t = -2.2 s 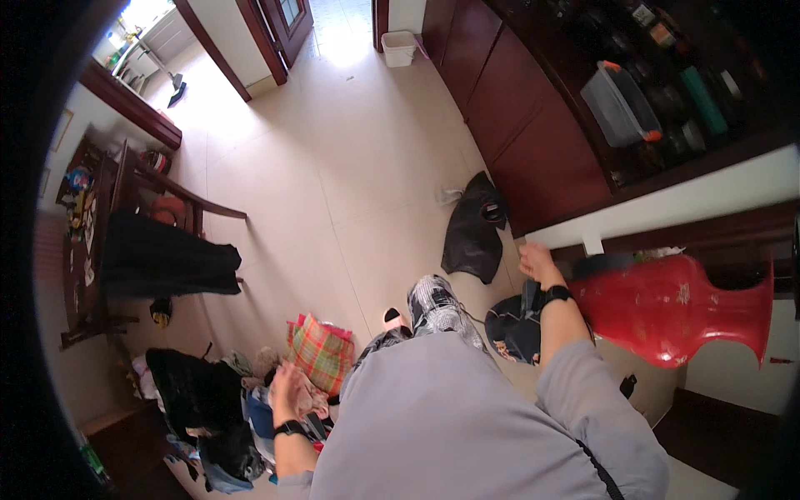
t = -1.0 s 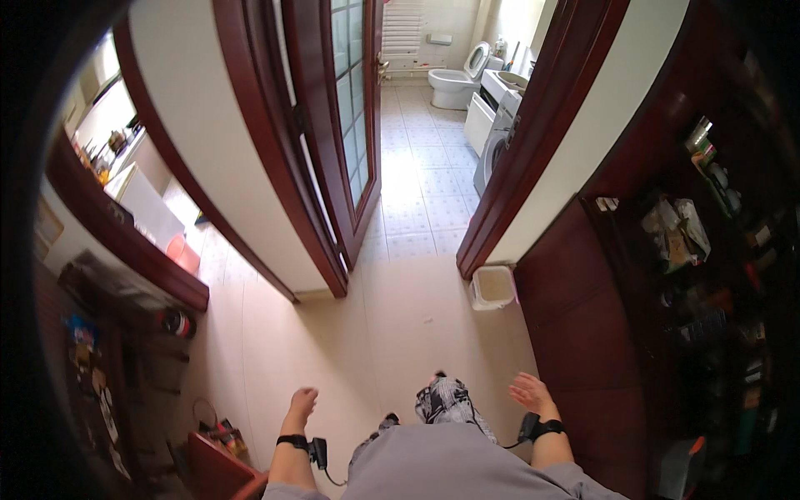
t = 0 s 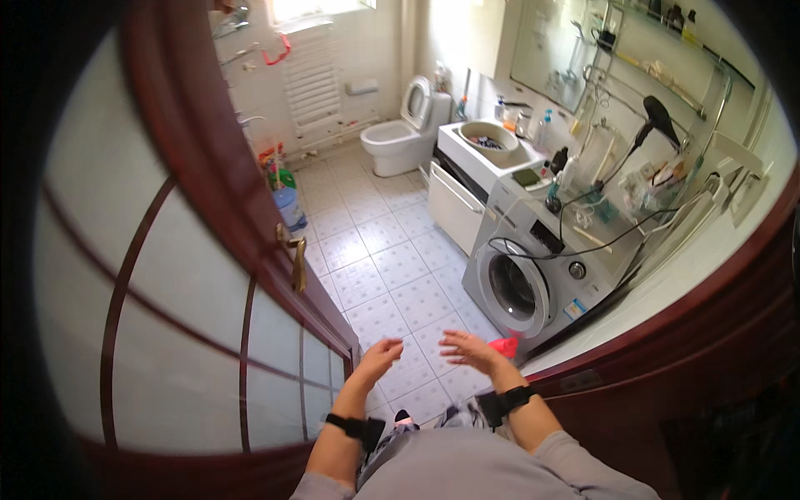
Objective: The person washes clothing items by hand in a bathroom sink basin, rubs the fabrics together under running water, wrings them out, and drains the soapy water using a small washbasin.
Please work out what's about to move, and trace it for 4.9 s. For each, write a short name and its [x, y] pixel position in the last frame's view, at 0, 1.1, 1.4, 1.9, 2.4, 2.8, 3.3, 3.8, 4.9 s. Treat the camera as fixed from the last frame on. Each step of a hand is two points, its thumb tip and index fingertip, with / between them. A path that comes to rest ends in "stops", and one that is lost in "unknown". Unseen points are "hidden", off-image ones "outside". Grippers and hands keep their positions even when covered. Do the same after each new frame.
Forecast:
pink garment: hidden [474, 136] [474, 136] [474, 136] [474, 136] [481, 168] [495, 136] [497, 154] [485, 155]
black garment with white print: [489, 142] [489, 142] [489, 142] [489, 142] [481, 108] [485, 93] [483, 117] [495, 107] [495, 107]
left hand: [405, 343]/[404, 341] [414, 137]/[419, 152] [440, 121]/[444, 137] [465, 121]/[466, 135] [478, 128]/[480, 137] [477, 113]/[481, 122] [478, 146]/[468, 149] [496, 142]/[496, 146] [495, 142]/[492, 148]
right hand: [446, 340]/[442, 336] [477, 155]/[476, 160] [492, 149]/[499, 159] [486, 159]/[497, 157] [478, 126]/[481, 131] [476, 169]/[489, 161] [499, 133]/[500, 133] [509, 154]/[512, 158] [500, 150]/[498, 156]

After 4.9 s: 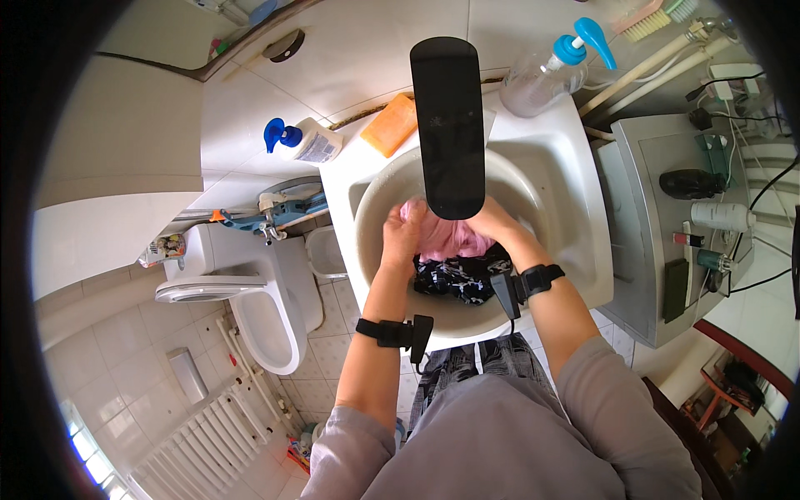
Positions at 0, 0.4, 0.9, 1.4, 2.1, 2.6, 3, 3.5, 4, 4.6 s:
pink garment: [444, 236] [448, 235] [429, 252] [444, 239] [444, 234] [430, 239] [426, 234] [447, 236] [409, 244] [449, 232]
left hand: [421, 203]/[418, 204] [405, 205]/[403, 201] [412, 216]/[427, 214] [416, 234]/[408, 214] [411, 204]/[411, 202] [382, 201]/[411, 195] [414, 208]/[423, 209] [425, 224]/[417, 208] [397, 217]/[416, 210] [418, 211]/[408, 199]
right hand: [451, 199]/[450, 200] [459, 197]/[463, 188] [425, 227]/[428, 213] [456, 205]/[457, 198] [439, 198]/[444, 207] [422, 229]/[412, 221] [420, 229]/[425, 219] [460, 203]/[454, 193] [399, 246]/[407, 238] [458, 204]/[450, 192]

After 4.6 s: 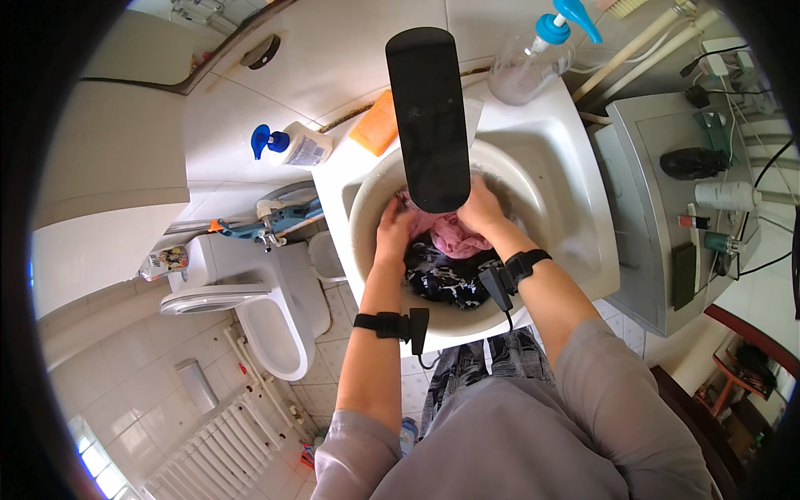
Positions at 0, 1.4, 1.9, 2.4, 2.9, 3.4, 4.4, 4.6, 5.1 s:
pink garment: [446, 229] [446, 232] [432, 237] [425, 247] [435, 228] [403, 224] [395, 224] [429, 237] [429, 226]
left hand: [413, 210]/[403, 199] [417, 230]/[410, 216] [395, 208]/[405, 200] [406, 223]/[412, 212] [404, 217]/[397, 204] [401, 220]/[412, 208] [376, 200]/[408, 194] [407, 207]/[414, 203] [393, 206]/[410, 200]
right hand: [453, 200]/[443, 189] [456, 217]/[450, 206] [443, 216]/[428, 201] [416, 210]/[427, 209] [465, 204]/[463, 192] [407, 236]/[416, 221] [384, 261]/[383, 247] [418, 207]/[429, 203] [439, 204]/[433, 188]

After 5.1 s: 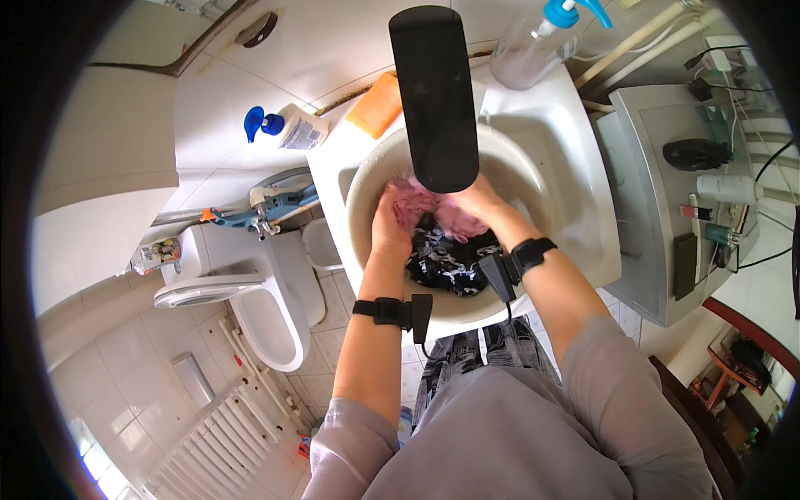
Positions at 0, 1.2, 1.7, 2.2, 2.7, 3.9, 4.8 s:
pink garment: [434, 209] [409, 210] [437, 206] [458, 208] [458, 224] [421, 220] [419, 266]
left hand: [396, 186]/[414, 181] [363, 184]/[412, 175] [414, 186]/[407, 178] [457, 247]/[420, 181] [454, 214]/[453, 192] [434, 203]/[412, 201] [382, 243]/[407, 231]
right hand: [444, 186]/[438, 169] [404, 233]/[391, 227] [446, 175]/[453, 176] [460, 203]/[449, 186] [480, 207]/[469, 194] [420, 255]/[416, 215] [420, 260]/[428, 251]

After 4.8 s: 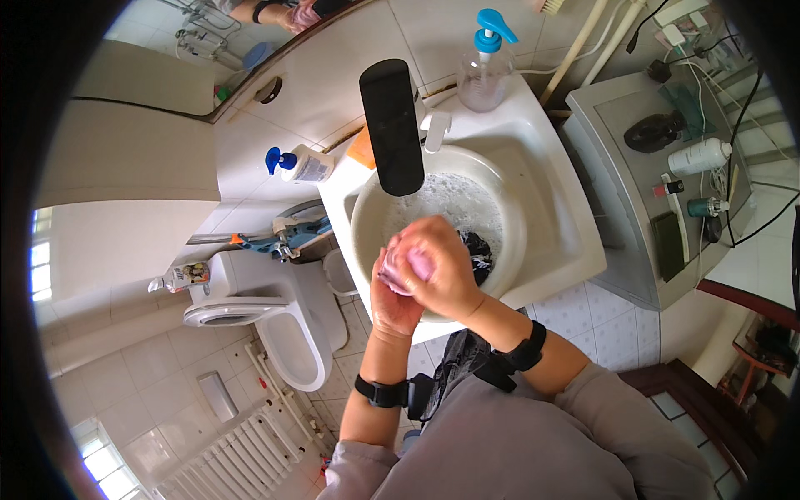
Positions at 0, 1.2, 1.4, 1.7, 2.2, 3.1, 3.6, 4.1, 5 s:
pink garment: [408, 266] [406, 264] [405, 222] [397, 101] stops
black garment with white print: [472, 256] [472, 256] [472, 256] [472, 256] [472, 256] [435, 240] [429, 254] [436, 250] [442, 248]
left hand: [379, 251]/[400, 240] [414, 232]/[433, 242] [374, 215]/[401, 199] [373, 99]/[349, 91] [397, 222]/[381, 210] [418, 232]/[382, 215] [391, 213]/[423, 219] [409, 239]/[428, 226] [413, 230]/[401, 221]
right hand: [403, 257]/[408, 248] [415, 309]/[414, 307] [413, 227]/[408, 176] [412, 87]/[423, 60] [462, 230]/[474, 207] [458, 223]/[457, 196] [421, 257]/[415, 246] [433, 207]/[453, 201] [458, 235]/[452, 210]

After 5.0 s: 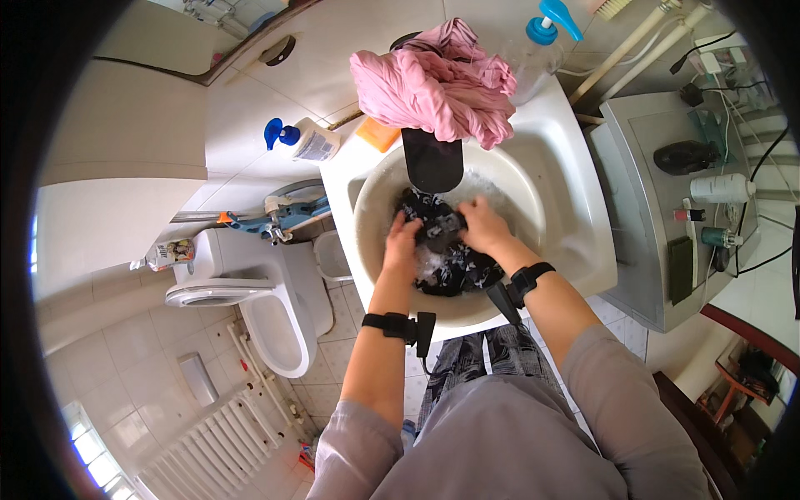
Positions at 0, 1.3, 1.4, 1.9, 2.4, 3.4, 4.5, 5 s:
black garment with white print: [448, 244] [438, 247] [431, 246] [457, 239] [431, 245] [437, 258] [404, 244] [446, 240]
left hand: [419, 222]/[405, 210] [392, 199]/[420, 201] [374, 196]/[413, 190] [429, 207]/[412, 198] [377, 198]/[410, 195] [413, 239]/[409, 224] [399, 219]/[413, 208] [421, 232]/[405, 200]
right hand: [465, 232]/[462, 204] [431, 232]/[414, 219] [411, 257]/[398, 240] [461, 184]/[468, 173] [435, 238]/[411, 223] [443, 263]/[448, 218] [402, 263]/[401, 247] [467, 197]/[476, 183]

